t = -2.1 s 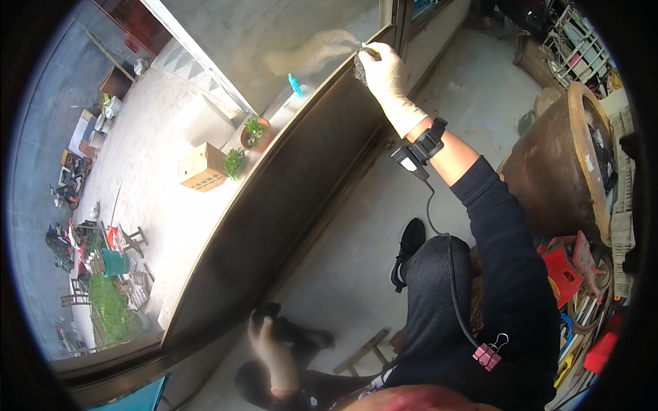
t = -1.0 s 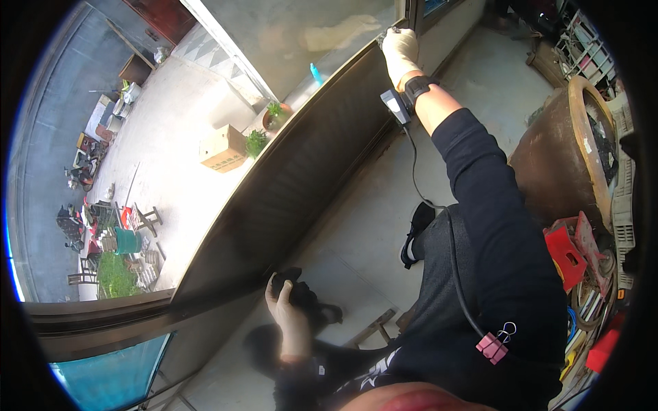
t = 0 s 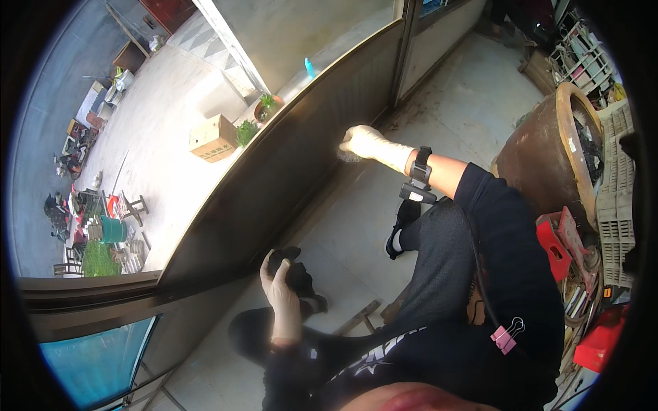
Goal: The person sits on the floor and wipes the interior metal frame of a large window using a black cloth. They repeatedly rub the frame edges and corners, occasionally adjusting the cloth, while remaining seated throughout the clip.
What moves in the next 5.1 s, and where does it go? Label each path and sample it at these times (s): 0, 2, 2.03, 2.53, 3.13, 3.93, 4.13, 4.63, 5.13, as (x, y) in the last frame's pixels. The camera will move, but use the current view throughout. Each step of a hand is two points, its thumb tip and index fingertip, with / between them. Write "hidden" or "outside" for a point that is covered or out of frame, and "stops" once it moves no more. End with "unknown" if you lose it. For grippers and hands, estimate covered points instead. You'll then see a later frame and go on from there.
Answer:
black cloth: (294, 271) (364, 43) (351, 54) (196, 245) (279, 269) (266, 256) (248, 267) (171, 278) (169, 282)
steel wool scrubber: (347, 154) (391, 284) stops
left hand: (286, 261)/(273, 251) (302, 263)/(311, 255) (303, 263)/(313, 255) (257, 277)/(262, 268) (249, 274)/(256, 255) (280, 280)/(257, 260) (271, 286)/(250, 266) (217, 310)/(215, 297) (222, 309)/(220, 296)
right hand: (339, 148)/(347, 144) (368, 45)/(370, 34) (354, 59)/(357, 43) (207, 246)/(187, 234) (257, 243)/(246, 246) (266, 246)/(252, 229) (244, 263)/(224, 237) (172, 268)/(157, 273) (171, 276)/(156, 278)

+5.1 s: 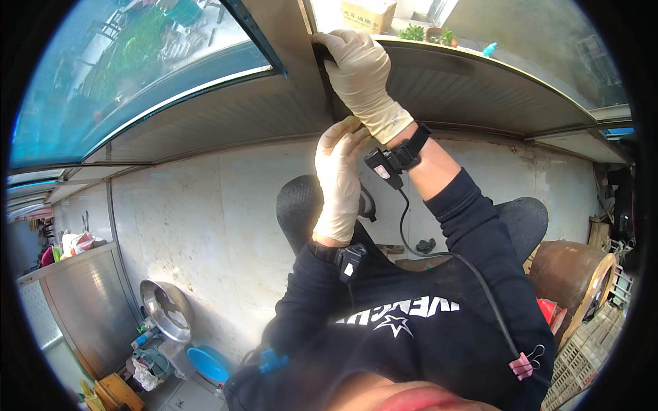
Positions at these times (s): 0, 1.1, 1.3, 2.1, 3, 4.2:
black cloth: (323, 55) (346, 77) (341, 53) (381, 141) (393, 146) (341, 140)
steel wool scrubber: (426, 246) (426, 246) (426, 246) (426, 246) (423, 242) (321, 49)
left hand: (346, 135)/(347, 122) (368, 133)/(369, 121) (359, 132)/(361, 120) (371, 123)/(361, 113) (385, 141)/(370, 125) (332, 137)/(323, 128)
right hand: (329, 53)/(318, 37) (349, 74)/(346, 63) (342, 56)/(343, 44) (405, 127)/(393, 108) (415, 247)/(416, 250) (329, 57)/(326, 47)

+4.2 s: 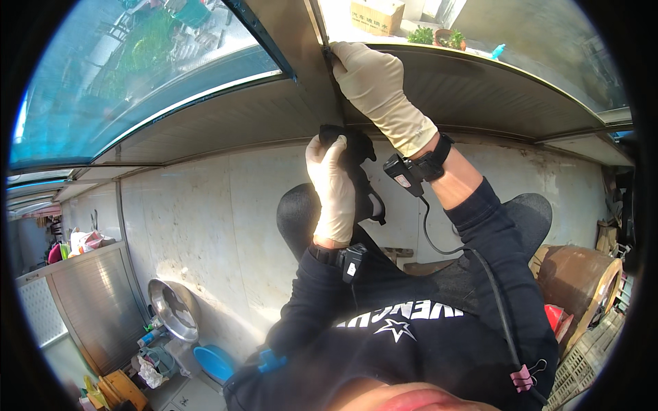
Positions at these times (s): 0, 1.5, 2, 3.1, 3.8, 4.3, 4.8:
black cloth: (351, 144) (355, 146) (356, 147) (263, 49) (282, 84) (284, 74) (300, 77)
steel wool scrubber: (330, 53) (314, 64) (280, 82) (358, 166) (391, 180) (399, 185) (401, 184)
left hand: (342, 141)/(333, 132) (347, 140)/(338, 131) (351, 138)/(335, 130) (272, 58)/(253, 54) (280, 79)/(265, 70) (282, 69)/(266, 62) (290, 76)/(279, 62)
right hand: (339, 60)/(335, 50) (337, 52)/(335, 42) (339, 48)/(341, 41) (379, 127)/(377, 114) (400, 145)/(398, 131) (406, 149)/(405, 134) (407, 150)/(407, 136)

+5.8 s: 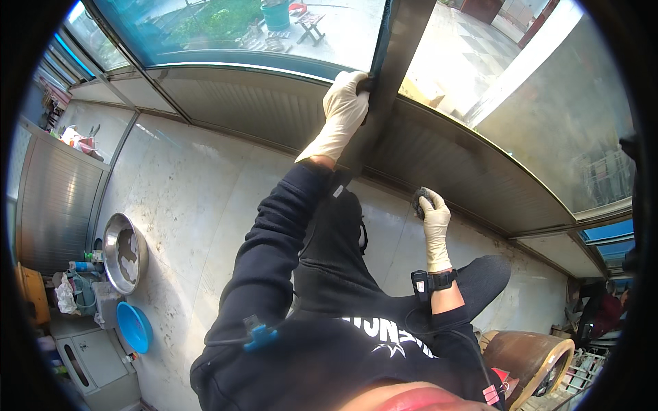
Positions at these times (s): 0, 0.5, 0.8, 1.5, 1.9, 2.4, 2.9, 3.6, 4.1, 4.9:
black cloth: (365, 90) (374, 53) (358, 9) outside (340, 2) (264, 80) (364, 115) (366, 116) (376, 125) (354, 139)
steel wool scrubber: (421, 201) (425, 205) (424, 203) (431, 210) (432, 209) (430, 218) (419, 218) (420, 221) (412, 201) hidden
left hand: (367, 90)/(362, 77) (375, 53)/(366, 38) (352, 2)/outside outside (344, 2)/outside (265, 69)/(256, 65) (359, 105)/(350, 97) (367, 107)/(358, 97) (376, 110)/(365, 107) (346, 124)/(342, 125)
right hand: (419, 198)/(421, 189) (425, 199)/(427, 192) (424, 198)/(425, 189) (431, 205)/(432, 197) (432, 204)/(432, 196) (430, 212)/(429, 205) (421, 211)/(419, 205) (424, 213)/(421, 208) (413, 192)/(411, 185) (345, 91)/(344, 89)

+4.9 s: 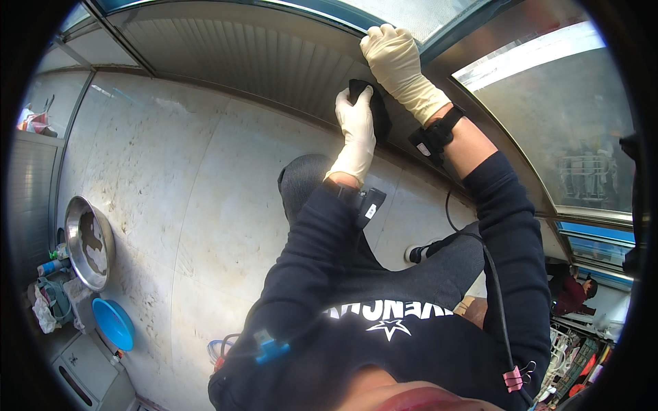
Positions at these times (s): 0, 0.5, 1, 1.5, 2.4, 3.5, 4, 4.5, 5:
black cloth: (372, 103) (376, 105) (356, 92) (346, 94) (241, 17) (401, 74) (381, 104) (366, 120) (403, 104)
steel wool scrubber: hidden hidden hidden hidden (427, 177) (429, 188) (431, 194) stops
left hand: (367, 85)/(356, 85) (372, 88)/(362, 86) (362, 86)/(353, 85) (340, 82)/(331, 83) (246, 3)/(231, 5) (408, 68)/(395, 56) (389, 98)/(374, 90) (370, 99)/(352, 99) (405, 88)/(385, 77)
right hand: (380, 49)/(379, 47) (367, 46)/(367, 44) (336, 31)/(336, 29) (324, 22)/(324, 21) (423, 180)/(425, 173) (426, 187)/(429, 180) stops

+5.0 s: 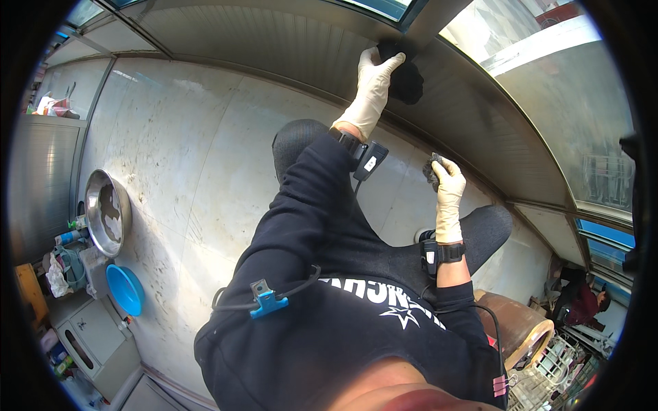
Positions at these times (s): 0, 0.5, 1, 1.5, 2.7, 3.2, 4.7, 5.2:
black cloth: (402, 74) (356, 68) (362, 114) (365, 74) (409, 49) (402, 68) (424, 48) (431, 68)
steel wool scrubber: (433, 171) (424, 168) (423, 166) (419, 172) (410, 176) (415, 171) hidden hidden
left hand: (400, 57)/(384, 48) (360, 55)/(344, 57) (362, 103)/(355, 102) (371, 76)/(359, 67) (409, 46)/(403, 31) (405, 61)/(397, 46) (372, 39)/(377, 41) (387, 47)/(391, 50)
right hand: (433, 162)/(434, 156) (424, 160)/(425, 154) (424, 159)/(425, 153) (422, 164)/(423, 160) (415, 166)/(414, 163) (418, 161)/(418, 158) (426, 52)/(438, 30) (433, 68)/(448, 48)

